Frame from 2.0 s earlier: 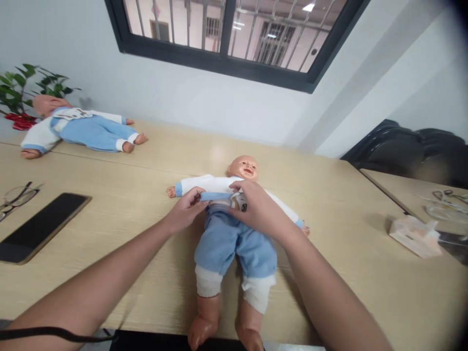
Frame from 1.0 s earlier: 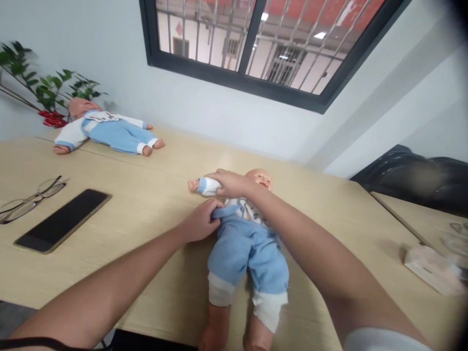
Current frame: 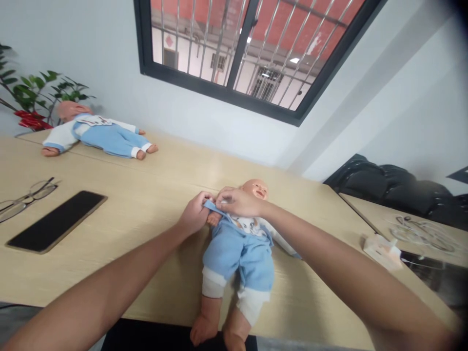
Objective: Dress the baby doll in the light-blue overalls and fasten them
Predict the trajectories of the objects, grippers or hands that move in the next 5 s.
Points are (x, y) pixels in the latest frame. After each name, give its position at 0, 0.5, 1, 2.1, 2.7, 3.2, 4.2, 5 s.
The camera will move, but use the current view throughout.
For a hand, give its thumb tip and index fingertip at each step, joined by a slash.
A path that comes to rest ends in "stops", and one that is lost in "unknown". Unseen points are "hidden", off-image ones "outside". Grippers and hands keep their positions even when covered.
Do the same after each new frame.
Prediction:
baby doll in white shirt: (243, 232) (242, 232) (239, 231) (236, 227) (239, 223) (238, 225) (245, 230) (243, 233)
left hand: (212, 202)/(213, 201) (213, 205)/(213, 202) (211, 202)/(211, 203) (215, 216)/(199, 223) (199, 205)/(187, 213) (198, 204)/(184, 213) (228, 202)/(222, 199) (261, 219)/(268, 215)
right hand: (217, 206)/(215, 207) (217, 204)/(225, 207) (211, 206)/(222, 207) (214, 188)/(219, 193) (238, 189)/(243, 190) (242, 189)/(247, 202) (276, 228)/(275, 226) (296, 260)/(294, 245)

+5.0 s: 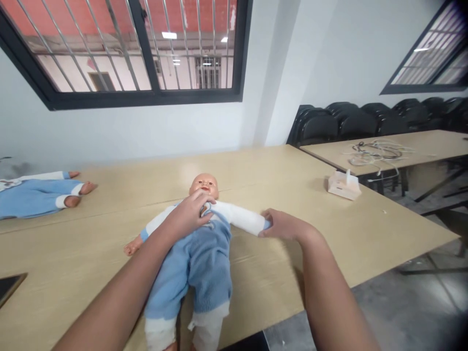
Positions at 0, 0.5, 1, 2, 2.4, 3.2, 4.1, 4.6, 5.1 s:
baby doll in white shirt: (200, 234) (198, 236) (198, 236) (199, 237) (202, 238) (205, 233) (205, 226) (208, 231) (212, 227)
light-blue doll overalls: (196, 255) (194, 258) (195, 259) (195, 259) (198, 260) (197, 257) (201, 249) (209, 258) (211, 244)
left hand: (209, 212)/(215, 205) (207, 207)/(213, 207) (202, 206)/(206, 201) (216, 218)/(218, 209) (219, 220)/(221, 211) (197, 209)/(199, 201) (195, 194)/(197, 188) (235, 230)/(239, 223) (186, 265)/(187, 264)
right hand: (262, 234)/(260, 218) (234, 200)/(229, 178) (216, 225)/(207, 217) (227, 200)/(228, 209) (234, 205)/(238, 212) (229, 201)/(231, 206) (231, 216)/(232, 217) (236, 192)/(231, 207) (241, 208)/(229, 204)

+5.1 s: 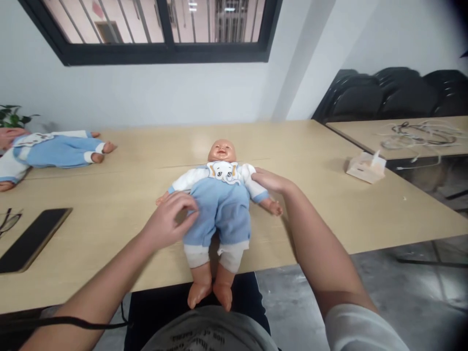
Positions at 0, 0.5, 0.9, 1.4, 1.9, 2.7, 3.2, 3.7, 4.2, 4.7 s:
baby doll in white shirt: (221, 192) (216, 192) (213, 195) (212, 198) (214, 200) (215, 199) (213, 204) (213, 205) (215, 194) (213, 189)
light-blue doll overalls: (219, 206) (216, 208) (213, 209) (211, 212) (212, 216) (212, 216) (210, 220) (209, 222) (214, 211) (215, 207)
left hand: (197, 214)/(198, 213) (181, 250)/(182, 250) (183, 268)/(184, 270) (180, 260)/(178, 267) (177, 277)/(181, 270) (214, 302)/(220, 294) (216, 307)/(219, 300) (212, 345)/(219, 316) (185, 190)/(192, 185) (188, 188)/(188, 187)
right hand: (250, 177)/(239, 173) (191, 304)/(194, 292) (192, 288)/(189, 284) (189, 300)/(183, 298) (184, 318)/(184, 303) (240, 282)/(236, 285) (216, 275)/(220, 281) (249, 238)/(244, 232) (238, 183)/(236, 184) (240, 175)/(238, 175)

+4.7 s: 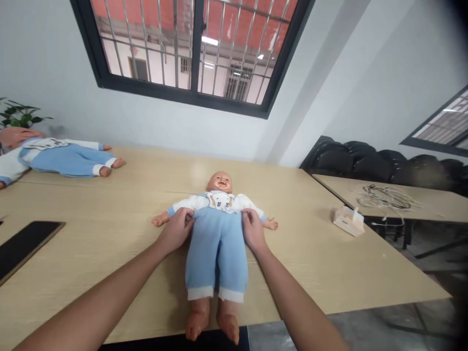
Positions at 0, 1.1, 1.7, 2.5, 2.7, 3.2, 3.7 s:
right hand: (245, 212)/(242, 211) (241, 201)/(237, 201) (235, 203)/(230, 204) stops

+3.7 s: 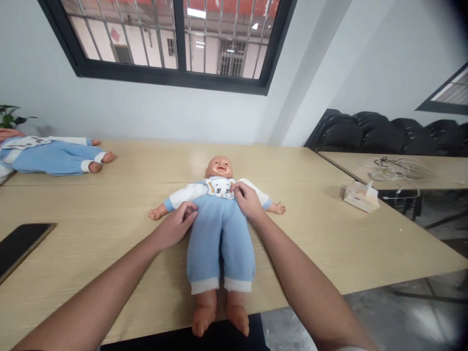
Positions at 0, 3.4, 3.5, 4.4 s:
baby doll in white shirt: (220, 209) (295, 157) stops
light-blue doll overalls: (221, 230) (286, 159) stops
left hand: (197, 212)/(196, 210) (174, 226)/(178, 224) (127, 221)/(130, 214) (31, 251)/outside

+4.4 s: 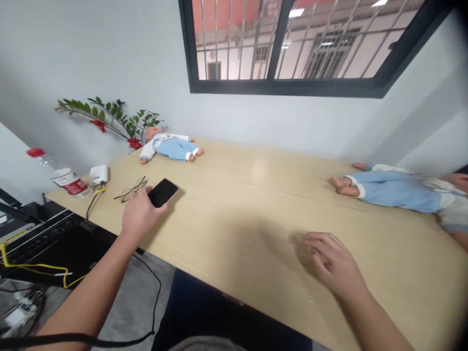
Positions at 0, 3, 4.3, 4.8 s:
baby doll in white shirt: (417, 192) (417, 192) (376, 190) (317, 209)
light-blue doll overalls: (399, 190) (399, 190) (357, 190) (310, 220)
black smartphone: (158, 197) hidden hidden (186, 193)
left hand: (166, 202)/(151, 187) (303, 246)/(315, 247) (280, 224)/(278, 228) unknown
right hand: (315, 248)/(303, 246) (275, 232)/(272, 228) (317, 217)/(314, 202) (314, 314)/(301, 280)

